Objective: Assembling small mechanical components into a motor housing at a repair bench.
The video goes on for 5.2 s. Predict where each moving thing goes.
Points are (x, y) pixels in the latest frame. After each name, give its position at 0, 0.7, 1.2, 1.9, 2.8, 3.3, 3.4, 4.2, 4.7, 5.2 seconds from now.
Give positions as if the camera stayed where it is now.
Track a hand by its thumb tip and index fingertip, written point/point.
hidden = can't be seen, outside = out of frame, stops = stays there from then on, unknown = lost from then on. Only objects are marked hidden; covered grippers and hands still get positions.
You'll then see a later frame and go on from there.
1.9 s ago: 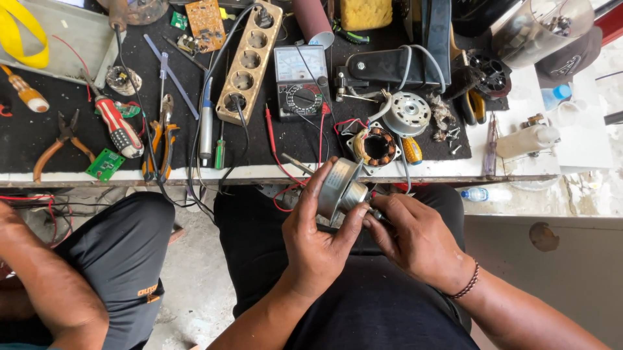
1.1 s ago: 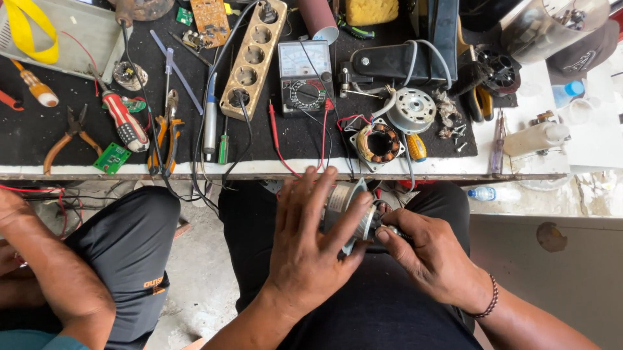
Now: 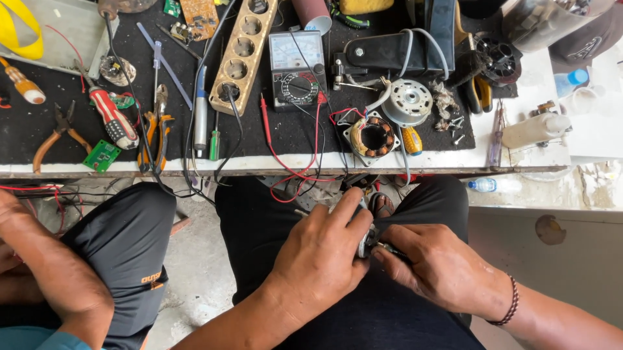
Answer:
silver motor housing with rotor and shaft: (362, 236) (361, 240) (368, 202) (384, 184) (302, 219) (295, 214) (295, 213) (299, 219) stops
round black motor end cover: (496, 60) (496, 60) (496, 60) (496, 60) (493, 58) (491, 58) (491, 55) (470, 117) (453, 132) (453, 132)
yellow and black combination pliers: (477, 89) (477, 89) (477, 89) (477, 89) (477, 89) (477, 89) (477, 89) (477, 89) (477, 89) (472, 60)
small round metal bushing: hidden hidden (397, 253) hidden (321, 224) (312, 219) (312, 219) (316, 226) stops
left hand: (359, 260)/(364, 220) (359, 257)/(362, 222) (385, 216)/(392, 201) (394, 200)/(403, 181) (309, 231)/(310, 199) (303, 226)/(301, 194) (302, 226)/(300, 194) (306, 232)/(307, 200) stops
right hand: (378, 256)/(401, 259) (380, 256)/(399, 255) (398, 235)/(388, 271) (388, 238)/(396, 247) (493, 61)/(475, 51) (491, 44)/(508, 40) (491, 48)/(505, 40) (477, 118)/(473, 102) (471, 96)/(477, 91) (460, 89)/(485, 67)

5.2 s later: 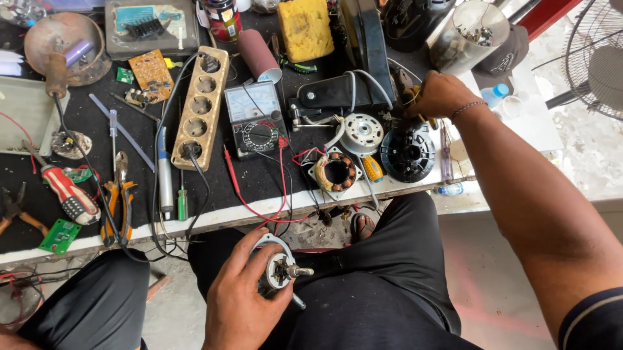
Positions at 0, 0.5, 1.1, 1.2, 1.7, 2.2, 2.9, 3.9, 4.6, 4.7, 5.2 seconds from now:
silver motor housing with rotor and shaft: (277, 268) (283, 256) (296, 248) (297, 247) (315, 246) (320, 252) (312, 242) (321, 261) (327, 269) (328, 270) (334, 271)
yellow and black combination pliers: (411, 92) (430, 71) (457, 59) (490, 51) (384, 243) (371, 230) (377, 292) outside (351, 349) outside (357, 340)
small round metal bushing: (293, 271) (302, 260) hidden hidden hidden hidden hidden (343, 275) (346, 284) (346, 286) (352, 286)
left hand: (286, 279)/(281, 248) (293, 267)/(287, 236) (318, 258)/(302, 230) (321, 258)/(302, 228) (338, 261)/(318, 223) (341, 265)/(323, 230) (336, 256)/(319, 221) (346, 281)/(329, 240) (350, 292)/(335, 251) (350, 293)/(335, 253) (352, 289)/(342, 253)
right hand: (407, 116)/(425, 95) (431, 79)/(450, 69) (468, 69)/(489, 75) (492, 79)/(484, 73) (399, 245)/(384, 220) (404, 229)/(375, 192) (409, 312)/(360, 269) outside/(326, 332) outside/(324, 338) outside/(326, 334) outside

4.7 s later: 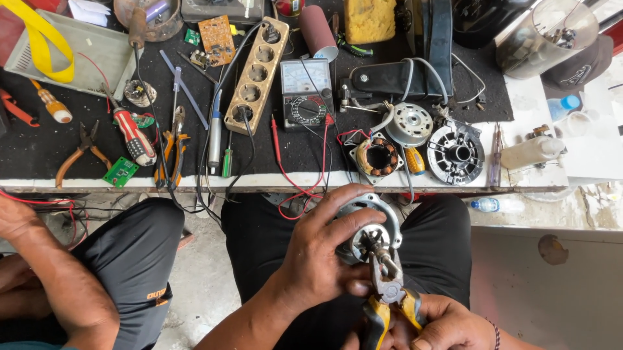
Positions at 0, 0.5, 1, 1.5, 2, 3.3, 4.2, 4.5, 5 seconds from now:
silver motor housing with rotor and shaft: (369, 234) (375, 237) (374, 241) (373, 245) (381, 212) (380, 205) (333, 177) (320, 166) (297, 155)
yellow and black combination pliers: (391, 299) (398, 295) (404, 296) (417, 293) (410, 268) (440, 280) (445, 240) stops
small round metal bushing: (383, 254) (388, 256) (387, 262) (391, 268) (396, 231) hidden (440, 206) stops
left hand: (389, 259)/(379, 220) (390, 256)/(385, 221) (390, 269)/(392, 230) (366, 270)/(394, 246) (396, 243)/(393, 201) (389, 229)/(393, 195) (349, 192)/(333, 158) (326, 181)/(312, 155) (295, 155)/(300, 146)
right hand: (420, 345)/(352, 299) (416, 340)/(394, 332) (420, 336)/(375, 310) (444, 336)/(392, 319) (423, 315)/(380, 277) (461, 330)/(414, 289) (454, 281)/(418, 238) stops

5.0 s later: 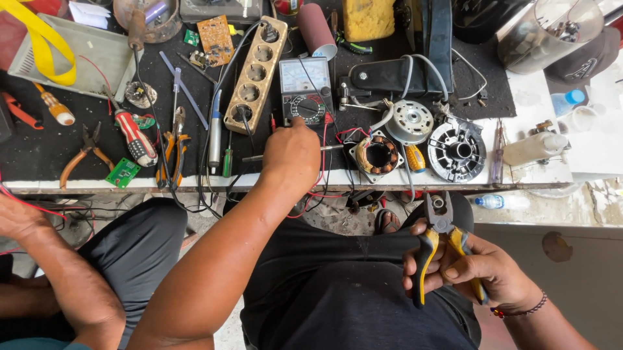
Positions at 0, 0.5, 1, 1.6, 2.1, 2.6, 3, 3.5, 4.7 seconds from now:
yellow and black combination pliers: (441, 235) (440, 234) (437, 230) (427, 234) (430, 236) (471, 197) (469, 209) (480, 211) (481, 55)
small round metal bushing: (438, 202) (438, 201) (430, 201) (420, 202) (373, 151) (414, 213) (417, 221) (404, 218) (349, 230)
left hand: (296, 154)/(300, 145) (314, 144)/(319, 133) (362, 157)/(348, 120) (422, 204)/(425, 200) (376, 165)/(383, 151) (411, 222)/(418, 200) (413, 231)/(422, 208) (398, 225)/(405, 212) (344, 233)/(352, 222)
right hand: (450, 277)/(415, 235) (448, 275)/(415, 232) (446, 273)/(411, 229) (435, 278)/(399, 234) (437, 273)/(400, 221) (438, 216)/(446, 186) (430, 227)/(444, 192) (458, 223)/(457, 199) (473, 69)/(483, 47)

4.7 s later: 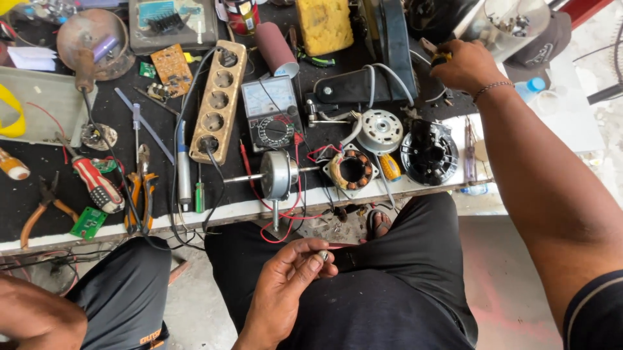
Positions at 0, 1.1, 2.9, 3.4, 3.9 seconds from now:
yellow and black combination pliers: (438, 56) (434, 76) stops
small round metal bushing: (323, 256) (341, 267) hidden (332, 279) (370, 319)
left hand: (319, 260)/(327, 246) (339, 271)/(348, 257) unknown
right hand: (432, 71)/(440, 48) (421, 203)/(419, 182) unknown

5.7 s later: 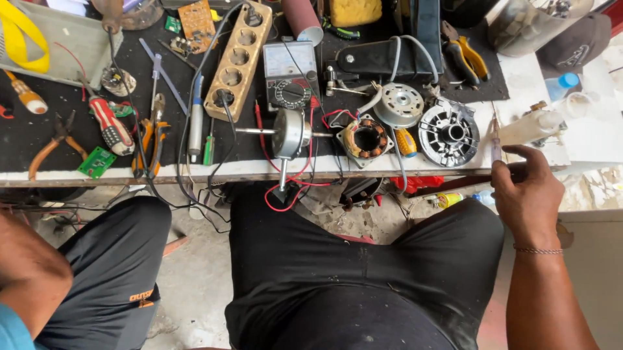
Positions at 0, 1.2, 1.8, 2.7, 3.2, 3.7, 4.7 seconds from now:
small round metal bushing: hidden (391, 197) (379, 196) (405, 208) (418, 215) (421, 221) (420, 222)
clear purple tester screwdriver: (496, 144) (466, 193) (473, 193) (515, 218) (545, 232) (557, 249) (531, 234)
right hand: (499, 162)/(507, 148) (513, 216)/(492, 197) (503, 237)/(492, 202) (446, 226)/(459, 215) (447, 233)/(454, 221) (448, 247)/(459, 238) (449, 239)/(460, 230)

